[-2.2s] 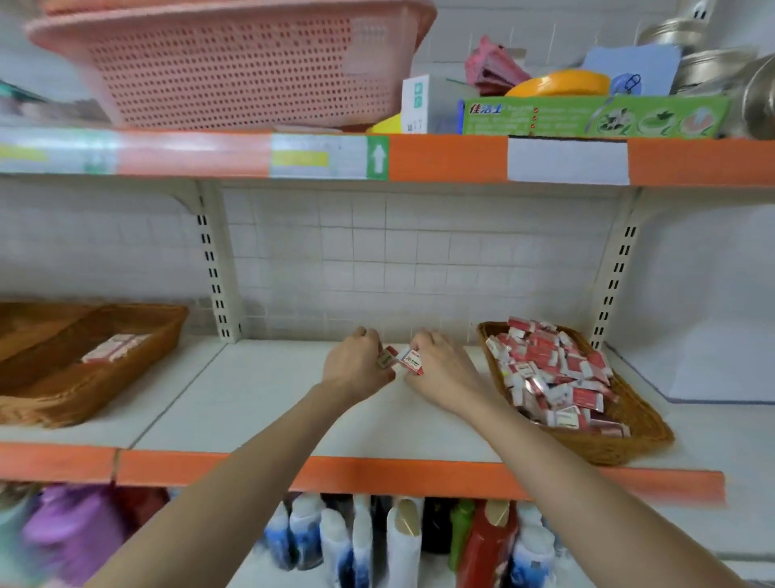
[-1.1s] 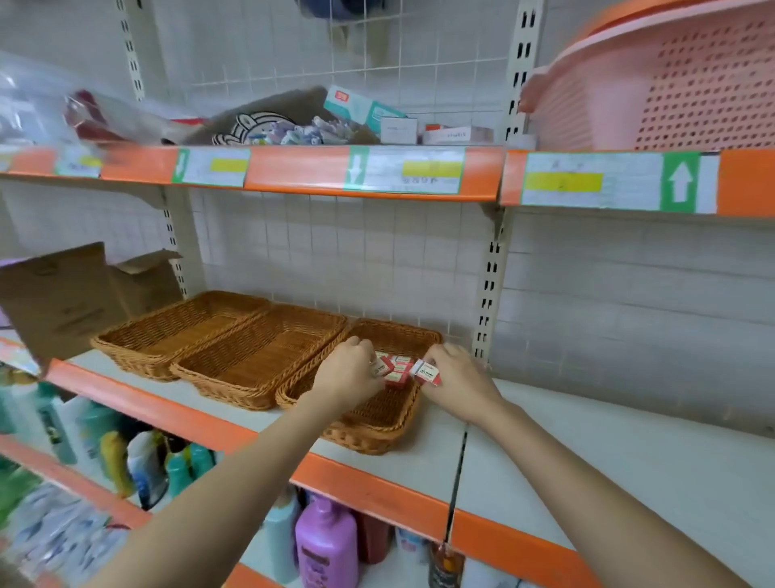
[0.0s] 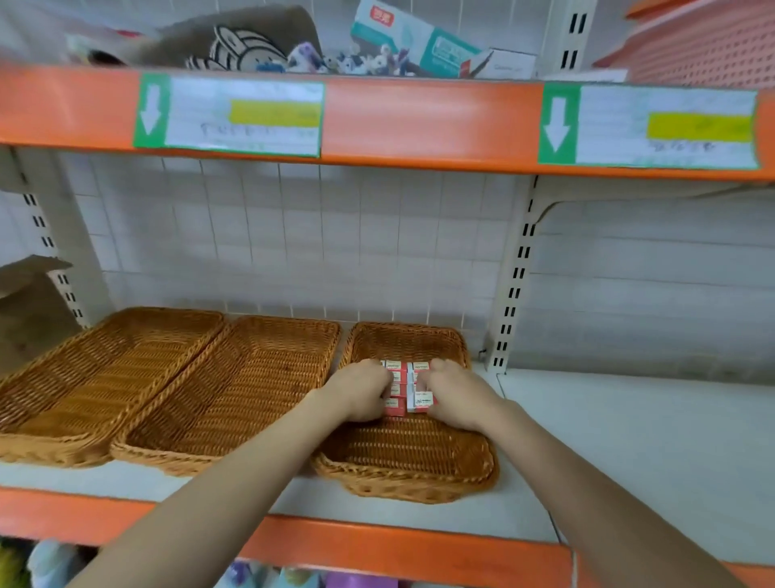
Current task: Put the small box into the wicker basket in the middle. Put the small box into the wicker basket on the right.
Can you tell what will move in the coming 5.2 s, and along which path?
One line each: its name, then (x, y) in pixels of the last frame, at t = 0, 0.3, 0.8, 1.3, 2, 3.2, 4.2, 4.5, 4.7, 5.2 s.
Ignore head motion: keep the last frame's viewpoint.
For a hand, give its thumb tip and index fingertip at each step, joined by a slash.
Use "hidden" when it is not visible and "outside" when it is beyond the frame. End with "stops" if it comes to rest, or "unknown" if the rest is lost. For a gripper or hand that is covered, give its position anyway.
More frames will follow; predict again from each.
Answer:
small red and white box: hidden hidden hidden hidden hidden hidden hidden outside outside (724, 436)
left hand: (389, 400)/(384, 394) (394, 400)/(393, 386) (394, 397)/(389, 385) (411, 421)/(397, 408) (659, 519)/(602, 438) outside outside outside outside (735, 441)/(713, 418)
right hand: (422, 396)/(415, 378) (422, 402)/(415, 377) (419, 398)/(422, 398) (429, 438)/(434, 387) (668, 546)/(645, 459) outside outside outside outside outside/(758, 415)

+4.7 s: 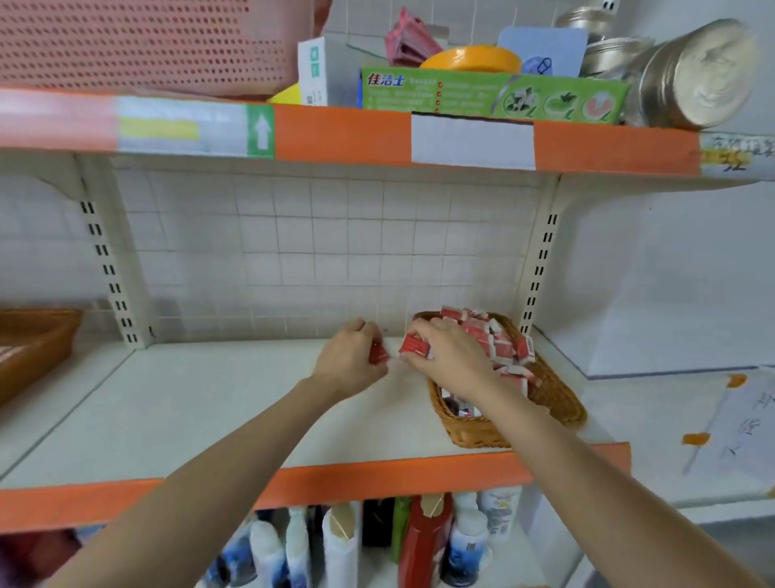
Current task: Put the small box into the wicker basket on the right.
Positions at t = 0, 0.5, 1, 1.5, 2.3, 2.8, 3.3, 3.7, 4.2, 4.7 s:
small red and white box: (379, 352) (164, 377) outside outside outside outside outside outside outside outside
small red and white box: (415, 347) (207, 372) outside outside outside outside outside outside outside outside
left hand: (384, 358)/(378, 342) (161, 380)/(163, 363) outside outside outside outside outside outside outside outside
right hand: (398, 348)/(406, 327) (187, 377)/(203, 357) outside outside outside outside outside outside outside outside

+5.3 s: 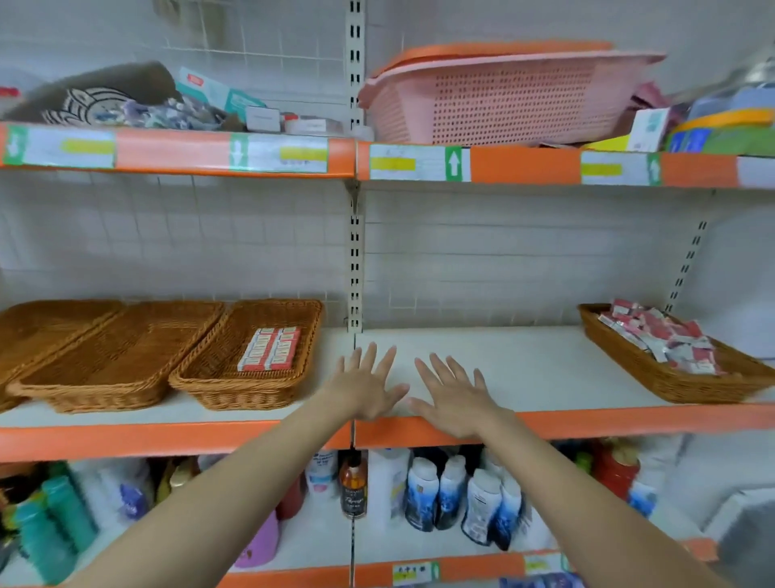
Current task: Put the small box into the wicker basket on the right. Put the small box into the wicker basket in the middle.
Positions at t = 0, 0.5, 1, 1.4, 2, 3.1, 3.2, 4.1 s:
small red and white box: hidden hidden hidden hidden hidden (601, 331) (580, 338) (328, 370)
small red and white box: hidden hidden hidden hidden hidden (643, 330) (621, 337) (375, 380)
left hand: (406, 383)/(393, 343) (512, 352)/(498, 321) (614, 352)/(594, 321) (690, 353)/(659, 324) (652, 331)/(649, 334) (604, 328)/(593, 336) (582, 331)/(573, 341) (330, 370)/(323, 377)
right hand: (407, 396)/(416, 355) (514, 365)/(523, 330) (614, 361)/(618, 328) (701, 361)/(696, 332) (689, 330)/(682, 319) (646, 332)/(643, 321) (629, 339)/(622, 327) (380, 382)/(376, 375)

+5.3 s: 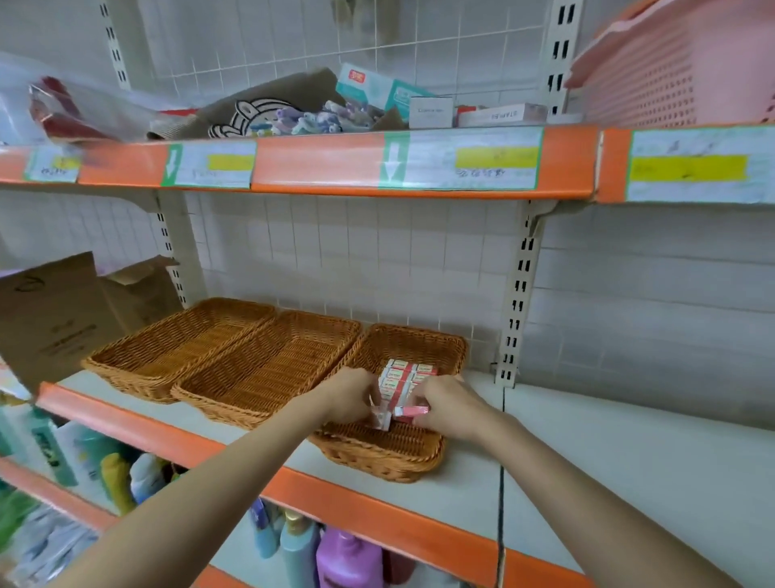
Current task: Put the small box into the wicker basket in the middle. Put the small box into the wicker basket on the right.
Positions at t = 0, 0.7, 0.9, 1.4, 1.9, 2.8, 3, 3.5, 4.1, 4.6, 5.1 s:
small red and white box: (412, 411) (406, 435) (406, 436) (410, 430) (410, 426) (400, 421) (401, 423) stops
left hand: (376, 418)/(378, 401) (376, 441)/(378, 412) (366, 418)/(386, 417) (364, 427)/(359, 413) (373, 420)/(375, 400) (374, 408)/(369, 418) (392, 432)/(399, 406) (498, 536)/(474, 451) outside/(740, 456) outside outside
right hand: (409, 409)/(408, 407) (399, 436)/(401, 421) (397, 437)/(402, 425) (402, 435)/(406, 421) (400, 427)/(400, 405) (377, 424)/(402, 425) (382, 449)/(402, 399) (509, 569)/(528, 479) outside outside outside

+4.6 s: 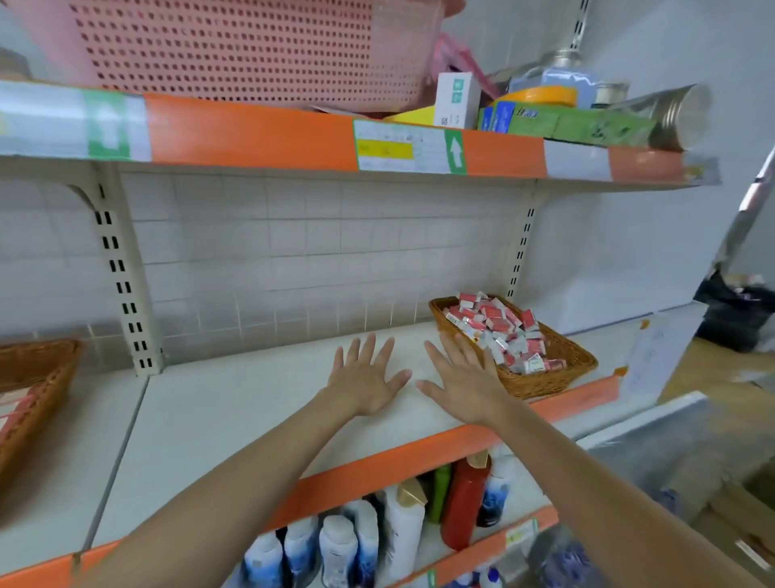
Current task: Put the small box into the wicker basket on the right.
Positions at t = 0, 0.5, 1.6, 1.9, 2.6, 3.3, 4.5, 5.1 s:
small red and white box: hidden hidden (500, 328) (478, 346) (188, 459) outside outside outside
small red and white box: hidden hidden (542, 333) (504, 333) (239, 430) outside outside outside
left hand: (407, 370)/(390, 335) (504, 347)/(480, 314) (501, 325)/(502, 320) (483, 344)/(479, 340) (203, 451)/(183, 445) outside outside outside
right hand: (417, 377)/(427, 337) (518, 346)/(520, 312) (539, 334)/(535, 320) (503, 331)/(495, 316) (237, 431)/(234, 416) outside outside outside

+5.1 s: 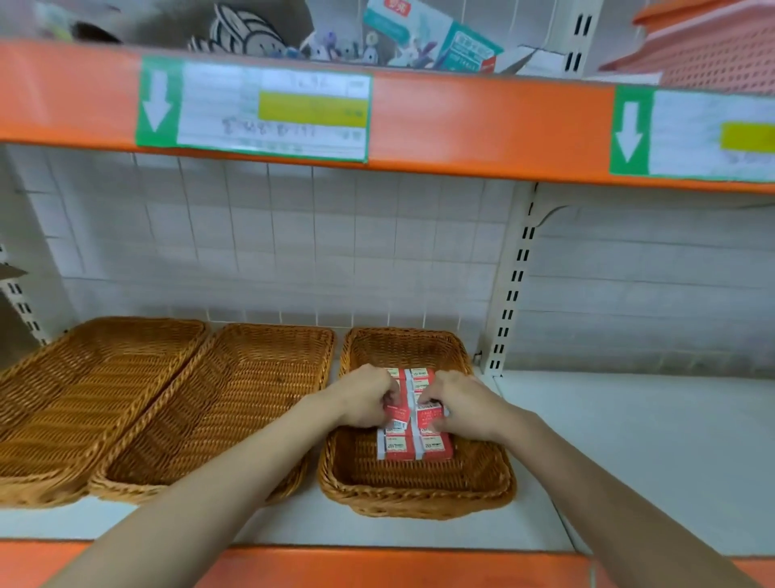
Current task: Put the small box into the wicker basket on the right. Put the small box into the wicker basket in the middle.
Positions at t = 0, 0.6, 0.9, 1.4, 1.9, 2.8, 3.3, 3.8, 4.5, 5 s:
small red and white box: (396, 417) (393, 407) (392, 403) (395, 412) (393, 429) (397, 454) hidden hidden (445, 469) hidden
small red and white box: (430, 417) (427, 414) (429, 410) (433, 420) (435, 426) (434, 454) hidden hidden (471, 471) hidden
left hand: (394, 418)/(400, 403) (394, 386)/(395, 384) (389, 395)/(397, 379) (396, 417)/(401, 390) (394, 438)/(394, 417) (387, 459)/(393, 448) (411, 417)/(406, 398) (517, 458)/(482, 395) (773, 473)/(718, 412) outside
right hand: (425, 418)/(411, 395) (425, 395)/(413, 389) (431, 388)/(417, 389) (431, 421)/(407, 403) (435, 432)/(407, 408) (433, 472)/(435, 449) (423, 432)/(420, 390) (539, 468)/(536, 404) outside outside

